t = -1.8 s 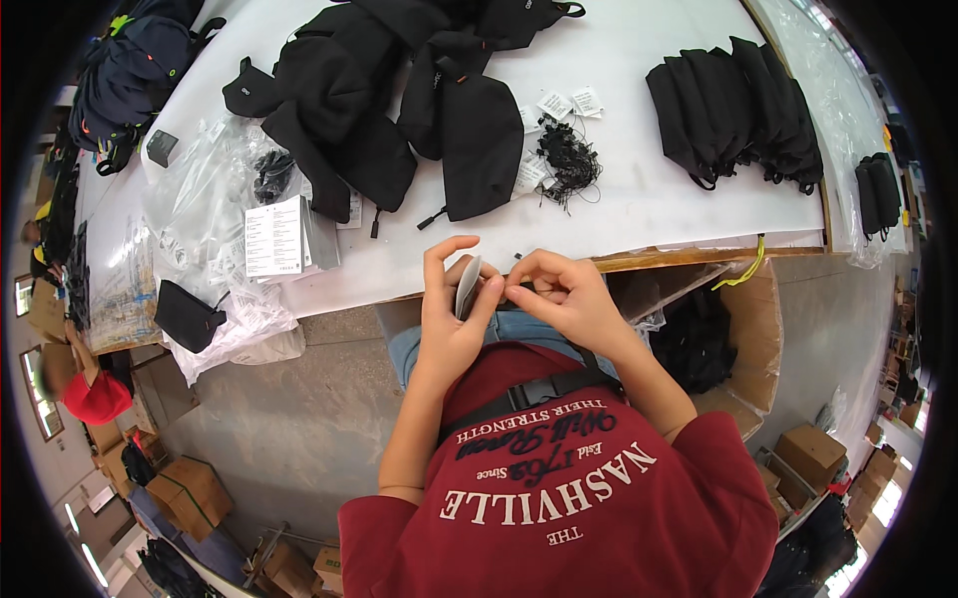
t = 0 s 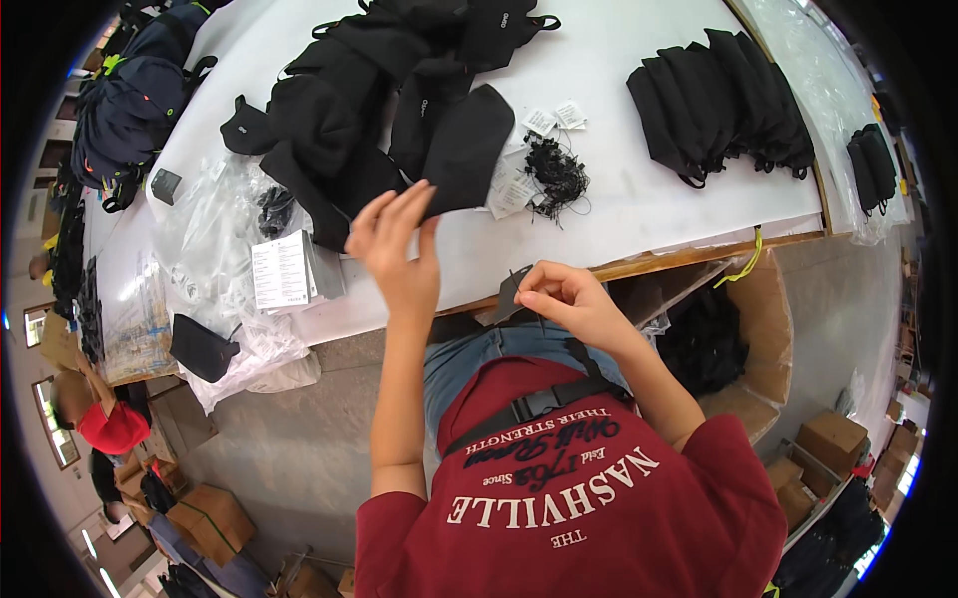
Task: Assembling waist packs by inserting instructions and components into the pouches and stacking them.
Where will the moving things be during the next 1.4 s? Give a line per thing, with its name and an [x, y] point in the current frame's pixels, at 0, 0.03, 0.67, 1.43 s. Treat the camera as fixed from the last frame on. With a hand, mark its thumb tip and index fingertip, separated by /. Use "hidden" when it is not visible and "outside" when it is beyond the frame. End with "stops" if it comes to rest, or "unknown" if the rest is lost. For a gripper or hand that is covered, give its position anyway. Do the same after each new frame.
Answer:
black zippered pouch: [467, 149] [452, 145] [447, 238] [448, 247]
left hand: [433, 222]/[422, 195] [419, 218]/[402, 192] [483, 318]/[506, 294] [488, 327]/[483, 319]
right hand: [522, 300]/[521, 302] [522, 302]/[523, 304] [549, 329]/[556, 324] [508, 331]/[509, 323]

